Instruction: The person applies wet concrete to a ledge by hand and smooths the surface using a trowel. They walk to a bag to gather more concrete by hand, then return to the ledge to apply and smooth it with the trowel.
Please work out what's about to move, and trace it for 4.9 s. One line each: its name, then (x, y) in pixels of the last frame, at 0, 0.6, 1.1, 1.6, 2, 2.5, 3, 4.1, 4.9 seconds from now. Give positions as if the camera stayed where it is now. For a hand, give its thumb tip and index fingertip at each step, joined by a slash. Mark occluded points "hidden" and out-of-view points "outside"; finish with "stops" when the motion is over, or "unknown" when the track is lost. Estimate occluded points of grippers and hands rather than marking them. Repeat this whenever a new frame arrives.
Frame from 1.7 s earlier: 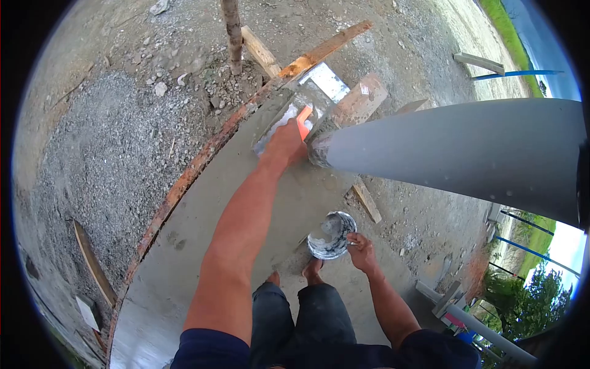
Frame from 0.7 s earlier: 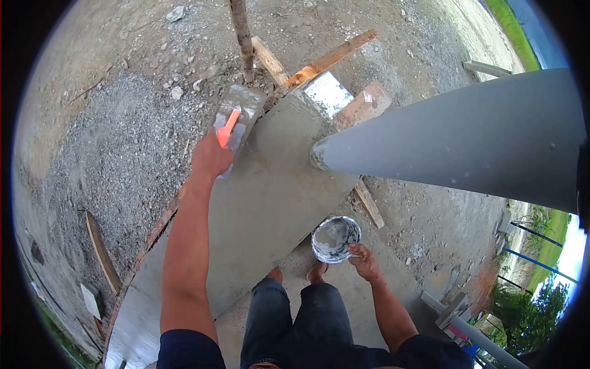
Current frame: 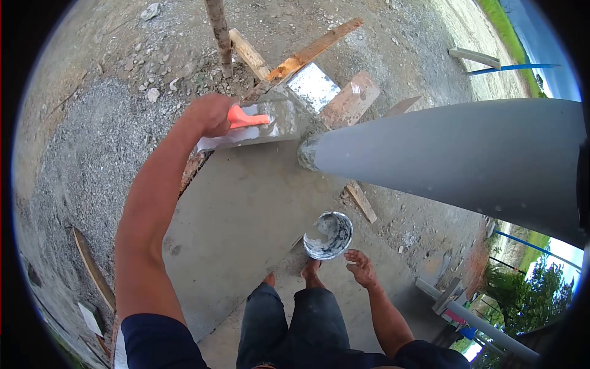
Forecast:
metal trowel with orange handle: (245, 123) (240, 145) (239, 152) (282, 118) (298, 103) (301, 110) (284, 123) (276, 66) (269, 68)
left hand: (223, 120)/(229, 112) (224, 131)/(230, 129) (225, 135)/(231, 129) (270, 131)/(275, 125) (292, 110)/(295, 109) (297, 112)/(300, 111) (279, 133)/(281, 127) (272, 77)/(272, 71) (259, 75)/(259, 66)
right hand: (348, 267)/(348, 252) (345, 272)/(345, 257) (341, 274)/(340, 259) (347, 272)/(347, 257) (349, 260)/(349, 244) (351, 262)/(352, 248) (356, 265)/(358, 251) (366, 265)/(368, 254) (366, 260)/(367, 250)

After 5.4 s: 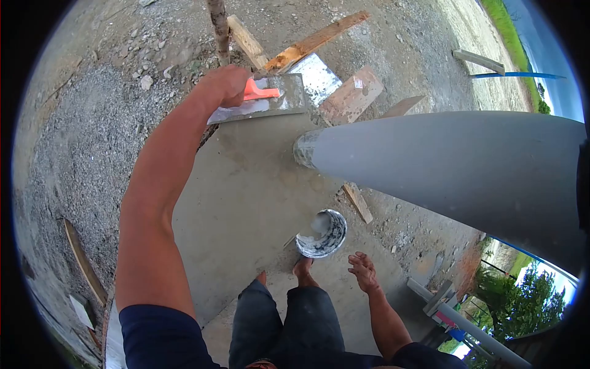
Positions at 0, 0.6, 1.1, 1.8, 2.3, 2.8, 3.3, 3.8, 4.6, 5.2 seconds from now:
metal trowel with orange handle: (255, 97) (230, 185) (295, 252) (289, 185) (212, 191) (263, 152) (251, 137) (237, 119) (229, 288) (326, 189)
left hand: (236, 89)/(240, 83) (202, 189)/(207, 178) (273, 257)/(271, 244) (313, 186)/(300, 182) (233, 198)/(225, 191) (266, 171)/(255, 158) (246, 164)/(242, 144) (236, 138)/(231, 127) (237, 282)/(234, 280) (316, 200)/(309, 184)
right hand: (356, 264)/(357, 254) (356, 270)/(356, 258) (362, 275)/(362, 264) (377, 279)/(376, 266) (376, 274)/(375, 263) (367, 271)/(368, 260) (365, 267)/(366, 256) (365, 272)/(366, 261) (417, 241)/(414, 233) (419, 246)/(415, 238)

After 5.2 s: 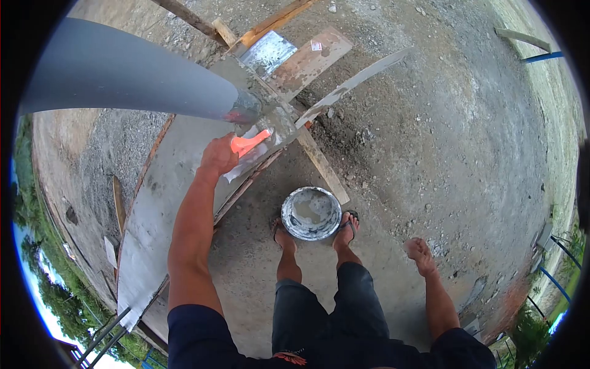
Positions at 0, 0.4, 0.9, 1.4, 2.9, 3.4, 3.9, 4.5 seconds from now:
metal trowel with orange handle: (254, 145) (309, 123) (281, 97) (297, 111) (282, 190) (225, 146) (200, 222) (213, 143)
left hand: (237, 152)/(234, 138) (303, 141)/(288, 136) (285, 102)/(273, 109) (289, 125)/(278, 122) (270, 210)/(266, 200) (244, 135)/(242, 141) (206, 220)/(206, 221) (227, 146)/(224, 147)
right hand: (413, 252)/(413, 241) (413, 260)/(414, 250) (436, 222)/(434, 215) (441, 214)/(438, 211) (427, 219)/(424, 211) (421, 199)/(421, 191) (405, 211)/(407, 202) (408, 214)/(408, 204)

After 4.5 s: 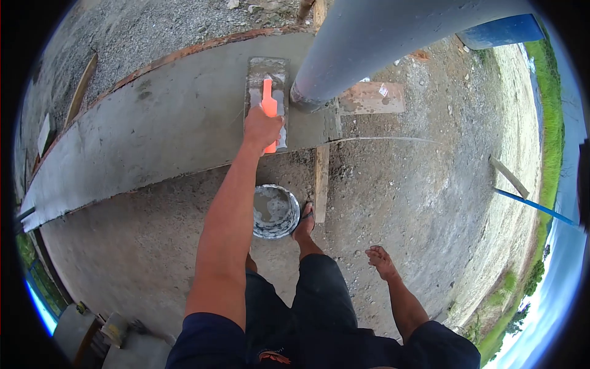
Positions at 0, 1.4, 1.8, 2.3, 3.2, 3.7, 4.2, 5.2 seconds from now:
metal trowel with orange handle: (267, 105) (282, 131) (218, 148) (246, 112) (267, 63) (139, 99) (261, 90) (271, 45)
left hand: (282, 119)/(274, 116) (305, 125)/(297, 130) (239, 154)/(235, 156) (264, 125)/(257, 124) (256, 76)/(258, 71) (150, 112)/(150, 110) (256, 108)/(253, 103) (266, 61)/(266, 56)
right hand: (371, 256)/(370, 248) (389, 257)/(385, 246) (375, 253)/(372, 243) (351, 263)/(353, 253) (301, 265)/(306, 257) (309, 247)/(313, 240) (302, 260)/(307, 252) (295, 268)/(298, 260)

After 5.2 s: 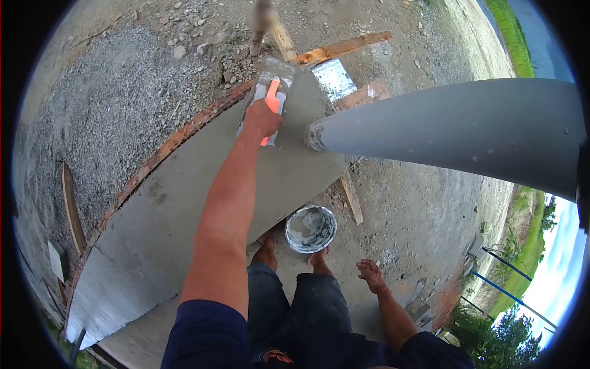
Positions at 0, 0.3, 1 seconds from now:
metal trowel with orange handle: (268, 102) (174, 184) (231, 241)
left hand: (274, 122)/(268, 114) (186, 197)/(183, 194) (233, 263)/(226, 254)

